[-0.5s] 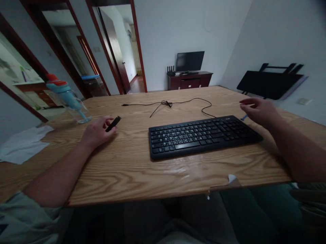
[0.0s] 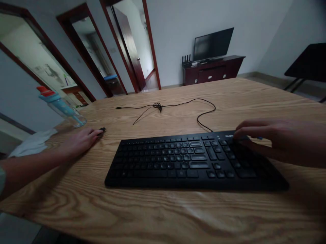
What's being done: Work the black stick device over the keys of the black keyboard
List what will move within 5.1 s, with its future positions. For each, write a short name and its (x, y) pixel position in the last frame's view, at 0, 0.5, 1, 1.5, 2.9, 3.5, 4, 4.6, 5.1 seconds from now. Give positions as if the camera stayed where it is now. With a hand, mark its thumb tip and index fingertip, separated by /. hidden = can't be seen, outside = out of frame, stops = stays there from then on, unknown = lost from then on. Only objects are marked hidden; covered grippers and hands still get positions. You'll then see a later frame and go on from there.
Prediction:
black stick device: (101, 131) (102, 132) (116, 129) (138, 139) (137, 141) (128, 132) (131, 137) (134, 137) (143, 149)
left hand: (98, 136)/(101, 132) (99, 138)/(105, 131) (111, 145)/(115, 131) (136, 153)/(139, 135) (134, 155)/(143, 141) (127, 142)/(132, 132) (132, 151)/(133, 133) (130, 145)/(133, 129) (124, 142)/(131, 133)

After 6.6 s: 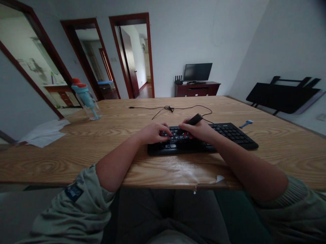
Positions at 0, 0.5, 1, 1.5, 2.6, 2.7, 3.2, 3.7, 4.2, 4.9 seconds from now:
black stick device: (193, 121) (192, 122) (193, 122) (195, 130) (195, 123) (194, 123) (194, 134) (184, 121) (183, 123) (178, 117)
left hand: (168, 139)/(172, 138) (170, 138)/(173, 139) (170, 138)/(173, 139) (172, 140)/(173, 142) (172, 138)/(173, 139) (172, 139)/(173, 139) (171, 141)/(173, 144) (170, 139)/(169, 138) (166, 133)/(167, 132) (159, 126)/(161, 126)
right hand: (179, 126)/(182, 131) (178, 127)/(181, 131) (178, 128)/(181, 131) (179, 135)/(181, 136) (180, 126)/(183, 130) (179, 126)/(183, 129) (180, 139)/(180, 139) (171, 122)/(174, 126) (170, 122)/(173, 129) (168, 120)/(171, 126)

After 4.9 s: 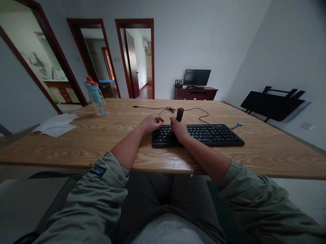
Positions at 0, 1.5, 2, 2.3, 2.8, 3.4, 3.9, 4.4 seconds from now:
black stick device: (179, 116) hidden (234, 113) (236, 128) (209, 122) (185, 124) (159, 126) (221, 116)
black wired keyboard: (197, 135) (197, 135) (197, 135) (195, 134) (173, 132) (177, 132) stops
left hand: (162, 123)/(163, 123) (163, 124)/(163, 125) (157, 123)/(157, 124) (163, 122)/(158, 126) (143, 119)/(138, 123) (151, 120)/(144, 124) (142, 113)/(141, 120) (142, 114)/(141, 122)

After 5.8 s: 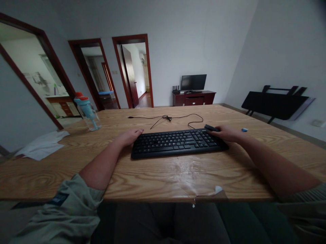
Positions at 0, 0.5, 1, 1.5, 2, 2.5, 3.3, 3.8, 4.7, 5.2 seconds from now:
black stick device: (213, 129) (217, 118) (201, 117) (189, 129) (191, 136) (190, 139) (188, 137) (186, 133) (184, 135) (182, 131)
right hand: (207, 132)/(211, 136) (213, 123)/(214, 125) (188, 119)/(196, 124) (174, 136)/(182, 135) (176, 142)/(180, 141) (178, 148)/(179, 143) (176, 147)/(177, 145) (173, 143)/(177, 144) (170, 139)/(171, 144) (166, 133)/(167, 143)

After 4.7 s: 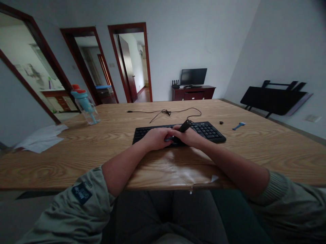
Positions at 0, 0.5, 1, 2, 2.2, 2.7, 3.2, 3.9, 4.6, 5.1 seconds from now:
black stick device: (183, 128) (181, 125) (180, 122) (153, 133) (153, 133) (152, 135) (165, 115) (180, 120) (186, 124) (190, 127)
left hand: (171, 143)/(170, 139) (154, 128)/(149, 130) (144, 122)/(143, 124) (148, 126)/(147, 129) stops
right hand: (169, 132)/(170, 137) (165, 127)/(166, 136) (167, 122)/(169, 131) (156, 138)/(155, 136) (156, 137)/(155, 136) (156, 138)/(155, 136) (160, 122)/(165, 125) (170, 119)/(175, 126) unknown

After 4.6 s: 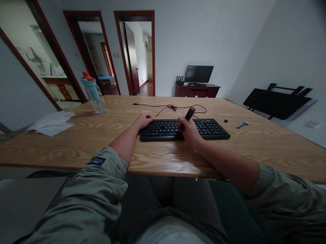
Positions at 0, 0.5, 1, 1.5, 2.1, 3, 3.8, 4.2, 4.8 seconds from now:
black stick device: (194, 118) (198, 121) (196, 122) (195, 120) (192, 121) (192, 119) (190, 117) (180, 114) (186, 106)

